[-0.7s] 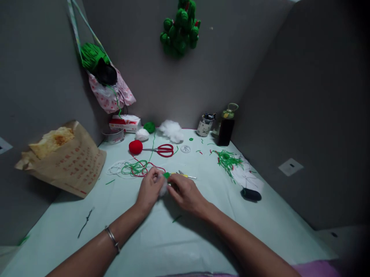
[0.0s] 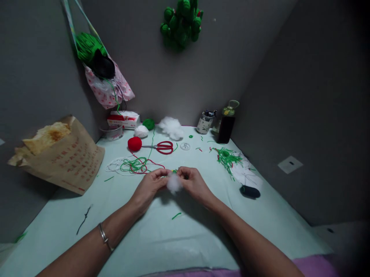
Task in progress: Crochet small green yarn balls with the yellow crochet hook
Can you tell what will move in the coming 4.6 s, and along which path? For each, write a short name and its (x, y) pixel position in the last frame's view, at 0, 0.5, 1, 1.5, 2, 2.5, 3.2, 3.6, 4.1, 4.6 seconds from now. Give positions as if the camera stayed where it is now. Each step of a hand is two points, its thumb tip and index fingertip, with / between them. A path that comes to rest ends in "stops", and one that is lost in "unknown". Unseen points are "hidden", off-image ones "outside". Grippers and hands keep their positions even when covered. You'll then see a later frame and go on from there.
small green crocheted ball: (175, 172) (171, 174) (168, 174) (173, 173) (169, 174) (170, 174) (174, 173) (167, 177) (175, 173) (169, 176)
tuft of white stuffing: (174, 183) (173, 185) (169, 184) (173, 182) (169, 185) (169, 185) (171, 182) (167, 187) (172, 183) (168, 186)
left hand: (175, 178)/(173, 176) (171, 182)/(167, 180) (167, 180)/(164, 175) (174, 177)/(169, 176) (171, 178)/(165, 176) (173, 178)/(167, 177) (174, 178)/(170, 174) (171, 180)/(163, 179) (175, 178)/(172, 175) (171, 179)/(165, 177)
right hand: (175, 179)/(179, 183) (175, 182)/(174, 185) (173, 182)/(174, 184) (177, 178)/(179, 182) (173, 183)/(176, 185) (173, 178)/(177, 182) (175, 177)/(179, 182) (172, 189)/(172, 187) (175, 177)/(180, 183) (171, 185)/(174, 187)

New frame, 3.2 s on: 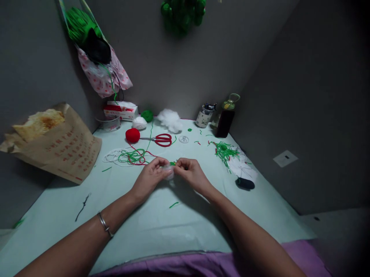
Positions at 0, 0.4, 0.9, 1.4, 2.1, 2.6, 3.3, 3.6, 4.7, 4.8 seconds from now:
small green crocheted ball: (172, 164) (165, 168) (173, 164) (168, 167) (167, 168) (171, 165) (167, 168) (173, 164) (168, 166) (167, 168)
left hand: (173, 169)/(169, 165) (169, 171)/(161, 170) (173, 169)/(170, 166) (169, 170)/(163, 168) (169, 171)/(162, 168) (168, 162)/(167, 166) (169, 169)/(163, 167) (171, 165)/(169, 165) (173, 170)/(164, 169) (171, 171)/(163, 169)
right hand: (173, 168)/(177, 173) (170, 180)/(170, 177) (174, 167)/(178, 174) (169, 175)/(172, 177) (171, 172)/(171, 177) (172, 168)/(176, 176) (169, 174)/(170, 177) (173, 166)/(177, 173) (171, 169)/(174, 177) (169, 174)/(171, 180)

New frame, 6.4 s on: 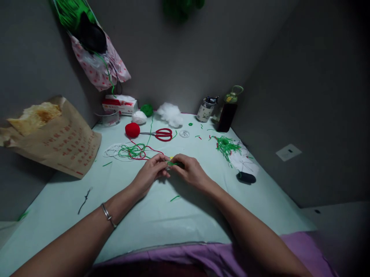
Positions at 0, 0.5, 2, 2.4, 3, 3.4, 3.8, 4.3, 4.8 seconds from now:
small green crocheted ball: (171, 164) (164, 167) (169, 157) (166, 163) (170, 175) stops
tuft of white stuffing: hidden hidden hidden hidden hidden hidden (161, 118) (149, 108) (144, 158)
left hand: (171, 162)/(170, 161) (172, 169)/(168, 165) (172, 157)/(170, 154) (165, 165)/(171, 162) (154, 143)/(158, 138) (164, 112)/(162, 111) unknown
right hand: (171, 167)/(172, 168) (171, 167)/(174, 175) (171, 174)/(165, 174) (174, 163)/(170, 161) (162, 114)/(163, 105) (164, 118)/(165, 113) (164, 121)/(164, 116) (163, 117)/(164, 112) (166, 177)/(165, 171)

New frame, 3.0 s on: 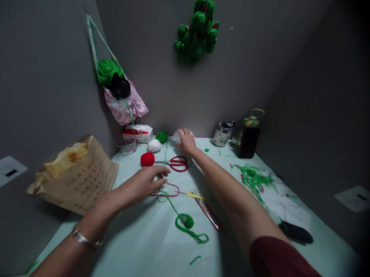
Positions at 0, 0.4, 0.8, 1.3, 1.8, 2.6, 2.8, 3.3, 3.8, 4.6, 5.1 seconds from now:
small green crocheted ball: (187, 221) (187, 221) (187, 221) (187, 221) (184, 221) (179, 196) (182, 203) (184, 205) (187, 207) (186, 198) (225, 225)
tuft of white stuffing: hidden hidden (176, 144) (164, 143) (158, 206) (166, 206) (170, 215) (173, 217) (172, 209) (172, 201) (171, 207)
left hand: (169, 181)/(173, 174) (179, 140)/(177, 139) unknown
right hand: (176, 142)/(178, 132) (179, 145)/(180, 140) (178, 147)/(179, 142) (178, 145)/(179, 139) (183, 225)/(182, 215) (211, 199)/(209, 200) (220, 183)/(210, 191) (199, 203)/(200, 213) (188, 212)/(198, 226) (188, 206)/(196, 222) (220, 184)/(217, 177)

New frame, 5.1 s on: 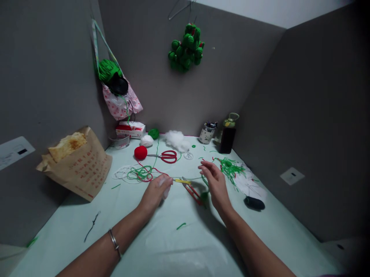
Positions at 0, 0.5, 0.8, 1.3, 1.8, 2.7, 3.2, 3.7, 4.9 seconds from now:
small green crocheted ball: (205, 198) (183, 187) (177, 188) (177, 186) (175, 185) (178, 180) (175, 181) (180, 183) (178, 184)
tuft of white stuffing: (164, 185) (164, 182) (165, 185) (167, 184) (165, 185) (177, 187) (176, 190) (176, 188) (177, 195)
left hand: (174, 176)/(171, 185) (176, 178)/(174, 178) (179, 182)/(174, 182) (180, 184)/(175, 182) (177, 181)/(176, 182) (177, 187)/(175, 176) (176, 187)/(175, 178) (177, 186)/(175, 179) (182, 187)/(174, 182)
right hand: (202, 166)/(200, 163) (196, 175)/(192, 172) (185, 186)/(178, 182) (176, 191)/(174, 180) (184, 181)/(186, 182) (182, 184)/(181, 193) (181, 188)/(178, 193) (180, 185)/(185, 193) (183, 187)/(188, 193)

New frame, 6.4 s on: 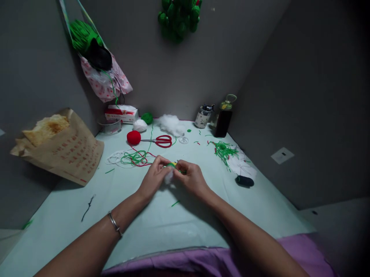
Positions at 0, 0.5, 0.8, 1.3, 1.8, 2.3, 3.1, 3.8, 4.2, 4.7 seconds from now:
right hand: (175, 171)/(179, 176) (173, 174)/(172, 177) (175, 170)/(178, 175) (176, 172)/(175, 175) (175, 170)/(178, 174) (173, 175)/(172, 178) (172, 177)/(173, 179) (172, 172)/(173, 179) (174, 168)/(178, 173) (173, 169)/(175, 177)

